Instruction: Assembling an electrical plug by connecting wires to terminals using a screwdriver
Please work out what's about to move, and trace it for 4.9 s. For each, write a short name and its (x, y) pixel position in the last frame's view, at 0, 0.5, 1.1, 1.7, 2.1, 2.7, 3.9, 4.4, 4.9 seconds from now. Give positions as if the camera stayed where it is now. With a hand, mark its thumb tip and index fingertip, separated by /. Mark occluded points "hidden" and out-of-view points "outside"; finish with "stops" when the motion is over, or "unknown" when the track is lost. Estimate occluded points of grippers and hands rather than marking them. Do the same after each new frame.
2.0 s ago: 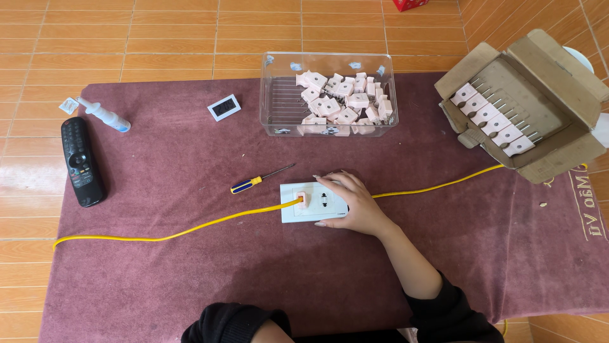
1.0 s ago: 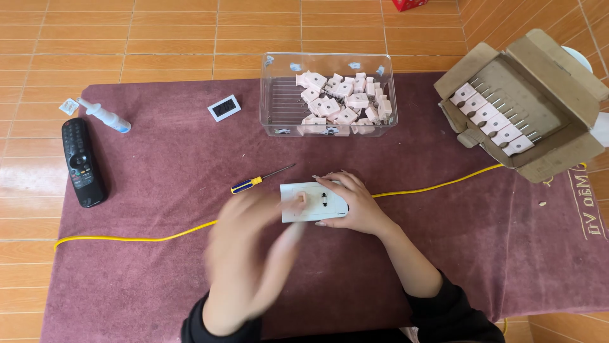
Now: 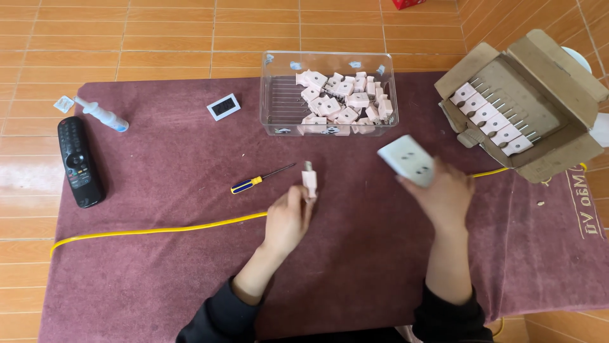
white power socket: (411, 163) (425, 171) stops
yellow and blue screwdriver: (259, 179) (259, 179) (263, 180) (274, 180) (293, 188) (300, 194) stops
yellow cable: (181, 229) (192, 236) (208, 221) (212, 222) (204, 227) stops
pink plug casing: (309, 182) (337, 194) (378, 172) (389, 169) (348, 182) (342, 184) stops
left hand: (314, 201)/(306, 200) (333, 218)/(331, 216) (262, 193)/(266, 178) (272, 189)/(278, 177) (297, 194)/(297, 184) (299, 197)/(303, 192) (300, 200)/(304, 180) (296, 195)/(299, 176) (294, 190)/(301, 191)
right hand: (398, 185)/(433, 160) (336, 199)/(335, 191) (389, 170)/(370, 162) (403, 166)/(386, 156) (356, 178)/(346, 167) (354, 178)/(340, 168) (348, 183)/(346, 172) (345, 184)/(343, 172) (341, 188)/(342, 174)

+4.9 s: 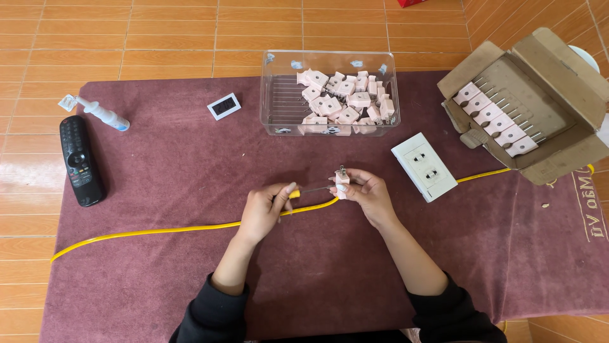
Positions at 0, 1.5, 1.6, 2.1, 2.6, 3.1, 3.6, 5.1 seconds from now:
left hand: (292, 188)/(299, 189) (300, 198)/(298, 177) (297, 195)/(297, 176) (291, 191)/(297, 183) (291, 190)/(297, 190) (294, 194)/(298, 186) (301, 199)/(302, 182) (303, 204)/(302, 192)

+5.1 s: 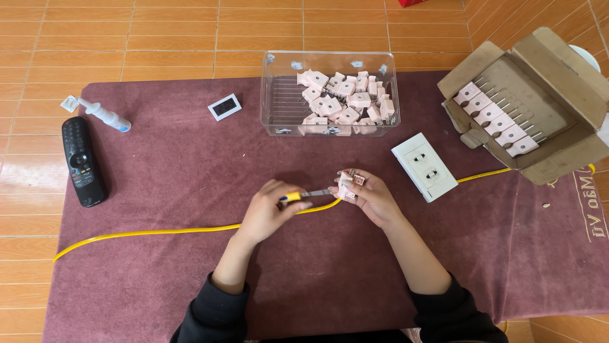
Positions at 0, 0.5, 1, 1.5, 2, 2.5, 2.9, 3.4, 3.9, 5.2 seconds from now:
yellow and blue screwdriver: (297, 195) (316, 224) (312, 217) (313, 219) (313, 221) (312, 219) (310, 217) (307, 209) (298, 192) (298, 191)
yellow cable: (202, 230) (202, 239) (203, 243) (202, 243) (202, 240) (202, 237) (203, 236) (203, 231) stops
pink plug casing: (346, 187) (354, 175) (359, 175) (360, 173) (361, 168) stops
pink plug cover half: (359, 179) (368, 176) (372, 175) (376, 174) (381, 174) stops
metal plug pin: hidden (350, 195) (334, 169) (337, 172) (340, 176) stops
left hand: (303, 204)/(303, 192) (314, 224)/(311, 219) (308, 214)/(307, 211) (308, 216)/(308, 212) (310, 216)/(308, 214) (309, 217)/(307, 212) (307, 214)/(306, 210) (309, 212)/(306, 202) (300, 196)/(301, 188) (299, 196)/(303, 183)
right hand: (345, 183)/(341, 172) (357, 175)/(356, 163) (346, 179)/(355, 161) (353, 173)/(355, 157) (344, 187)/(347, 170) (344, 188)/(346, 178) (345, 185)/(351, 174) (348, 186)/(346, 177) stops

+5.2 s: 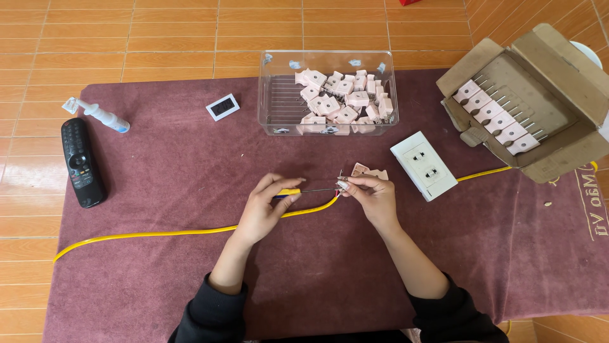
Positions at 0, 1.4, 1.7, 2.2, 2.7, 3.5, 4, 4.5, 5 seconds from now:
yellow and blue screwdriver: (297, 191) (306, 221) (306, 221) (306, 222) (307, 223) (307, 223) (307, 223) (306, 221) (294, 193)
left hand: (298, 197)/(302, 183) (303, 220)/(303, 216) (303, 220)/(303, 216) (303, 221)/(304, 217) (304, 222)/(304, 218) (304, 221)/(304, 217) (306, 218)/(305, 216) (306, 216)/(304, 215) (295, 199)/(297, 191)

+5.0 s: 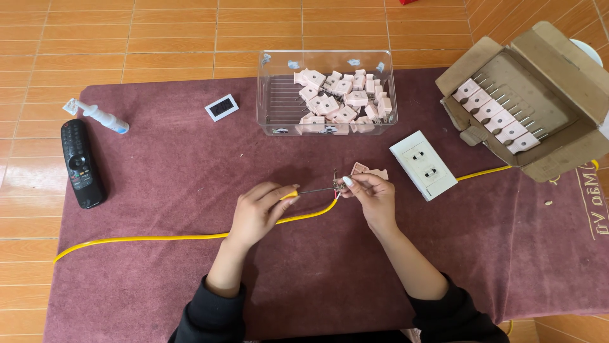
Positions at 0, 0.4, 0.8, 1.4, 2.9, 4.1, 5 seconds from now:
yellow and blue screwdriver: (293, 193) (293, 191) (292, 193) (306, 215) (318, 218) (318, 216) (287, 198)
metal plug pin: (335, 179) (335, 181) (334, 184) (334, 181) (326, 188) (328, 188) (323, 202)
metal plug pin: (342, 185) (341, 186) (340, 189) (340, 186) (331, 193) stops
left hand: (294, 200)/(296, 192) (292, 200)/(300, 195) (294, 200)/(297, 182) (306, 225)/(302, 211) (311, 220)/(324, 199) (312, 220)/(325, 205) (280, 203)/(288, 198)
right hand: (348, 179)/(347, 178) (347, 182)/(346, 178) (344, 185)/(345, 181) (345, 184)/(346, 176) (341, 190)/(339, 188) (336, 189)/(334, 183) (336, 187)/(334, 184)

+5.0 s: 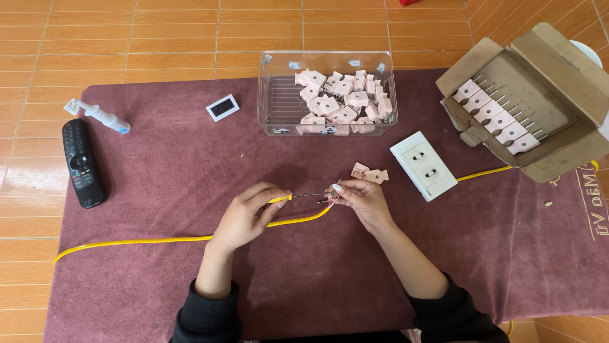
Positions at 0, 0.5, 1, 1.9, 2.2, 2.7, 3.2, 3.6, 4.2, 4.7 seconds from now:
yellow and blue screwdriver: (288, 197) (295, 200) (284, 194) (289, 196) (287, 194) (286, 199) (286, 196) (298, 218) (292, 210) (303, 226)
yellow cable: (200, 238) (199, 239) (200, 237) (200, 236) (200, 236) (199, 237) (200, 237) (199, 236) (195, 236) (188, 228)
metal plug pin: (331, 192) (328, 195) (330, 191) (331, 193) (331, 192) (330, 194) (331, 192) (337, 188) (351, 175) (322, 213)
left hand: (281, 203)/(289, 198) (294, 203)/(299, 188) (285, 199)/(287, 189) (284, 196)/(292, 192) (288, 197)/(292, 183) (284, 191)/(288, 192) (288, 195)/(285, 195) (297, 219)/(293, 214) (289, 205)/(289, 202) (303, 209)/(319, 206)
right hand: (337, 187)/(334, 184) (335, 194)/(334, 189) (336, 187)/(335, 182) (338, 190)/(337, 186) (340, 190)/(339, 186) (337, 192)/(336, 188) (338, 186)/(336, 182) (344, 183)/(342, 179) (359, 174)/(354, 171) (323, 212)/(319, 201)

